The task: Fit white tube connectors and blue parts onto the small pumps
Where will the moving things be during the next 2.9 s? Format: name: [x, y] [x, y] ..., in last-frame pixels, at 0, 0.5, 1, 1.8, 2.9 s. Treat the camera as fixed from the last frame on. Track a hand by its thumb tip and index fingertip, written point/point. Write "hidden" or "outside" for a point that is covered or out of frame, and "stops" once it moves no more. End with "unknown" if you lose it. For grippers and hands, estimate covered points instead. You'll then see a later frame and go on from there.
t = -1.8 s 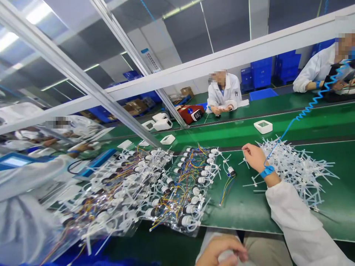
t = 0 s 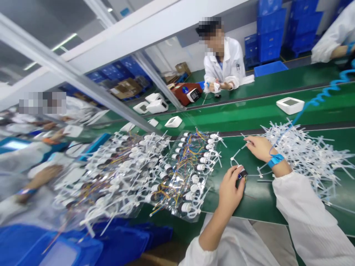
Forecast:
small black and white pump with wires and blue part: [241, 173] [241, 171] [241, 170] [246, 167] hidden
left hand: [242, 179]/[244, 168] [238, 179]/[236, 166] [234, 182]/[229, 164] [236, 183]/[233, 165] [223, 220]/[218, 203]
right hand: [248, 144]/[243, 141] [249, 134]/[245, 133] [238, 165]/[233, 166] [238, 162]/[239, 159] [153, 159]/[159, 154]

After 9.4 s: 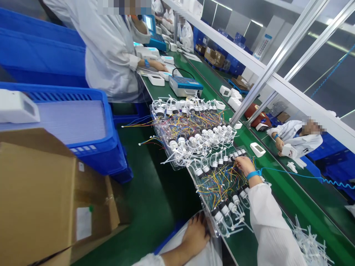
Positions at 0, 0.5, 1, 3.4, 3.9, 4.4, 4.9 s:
bunch of small wired pumps: [239, 154] [237, 149] [248, 141] [241, 155] stops
right hand: [233, 157]/[237, 162] [239, 150]/[242, 153] [251, 145]/[253, 146] [237, 163]/[240, 162] [234, 162]/[238, 159] [238, 153]/[241, 157] [242, 150]/[248, 153]

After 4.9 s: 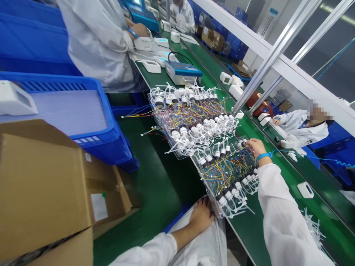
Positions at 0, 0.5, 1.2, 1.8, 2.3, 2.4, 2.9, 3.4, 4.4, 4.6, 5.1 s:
bunch of small wired pumps: [245, 143] [248, 138] [263, 124] [275, 121] [326, 177] [322, 192] [274, 212] [256, 210] stops
left hand: [213, 212]/[211, 200] [212, 211]/[211, 200] [212, 213]/[211, 202] [211, 212]/[210, 202] [209, 216]/[206, 213] [208, 216]/[206, 214] [207, 215]/[204, 214] outside [237, 146]/[242, 148] [237, 147]/[241, 149] [241, 147]/[240, 148]
right hand: [244, 140]/[249, 143] [253, 132]/[260, 135] [269, 118]/[276, 124] [300, 108]/[305, 116] [353, 177]/outside [344, 194]/[352, 204] [283, 211]/[285, 217] [259, 221]/[259, 223] [275, 261]/[267, 253] [272, 256]/[266, 248] [270, 256]/[265, 248]

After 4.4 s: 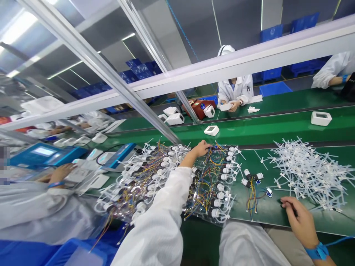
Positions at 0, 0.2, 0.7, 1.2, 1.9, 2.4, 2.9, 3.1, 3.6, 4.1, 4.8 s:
bunch of small wired pumps: [206, 149] [207, 149] [207, 148] [202, 147] [189, 128] [182, 125] [234, 139] [254, 148] [261, 158] [257, 168] [255, 166]
left hand: [206, 151]/[212, 147] [207, 151]/[213, 148] [208, 149]/[210, 150] [202, 143]/[201, 143] [187, 122]/[182, 125] [177, 111]/[172, 117] [218, 118]/[215, 122] [240, 128]/[238, 133] [255, 149]/[254, 152] [255, 165]/[252, 167] [245, 163]/[249, 156]

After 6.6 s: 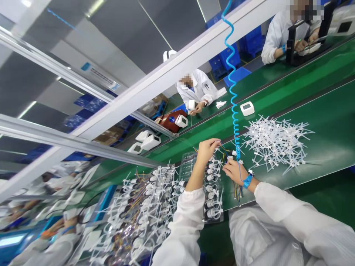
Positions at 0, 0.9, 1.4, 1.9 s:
small black and white pump with wires and blue part: [232, 154] [233, 157] [271, 187] [276, 177]
left hand: [218, 141]/[221, 142] [207, 136]/[209, 135] [250, 226]/[256, 221] [261, 223]/[265, 211]
right hand: [223, 169]/[223, 171] [228, 167]/[224, 169] [266, 204]/[252, 187] [267, 182]/[266, 186]

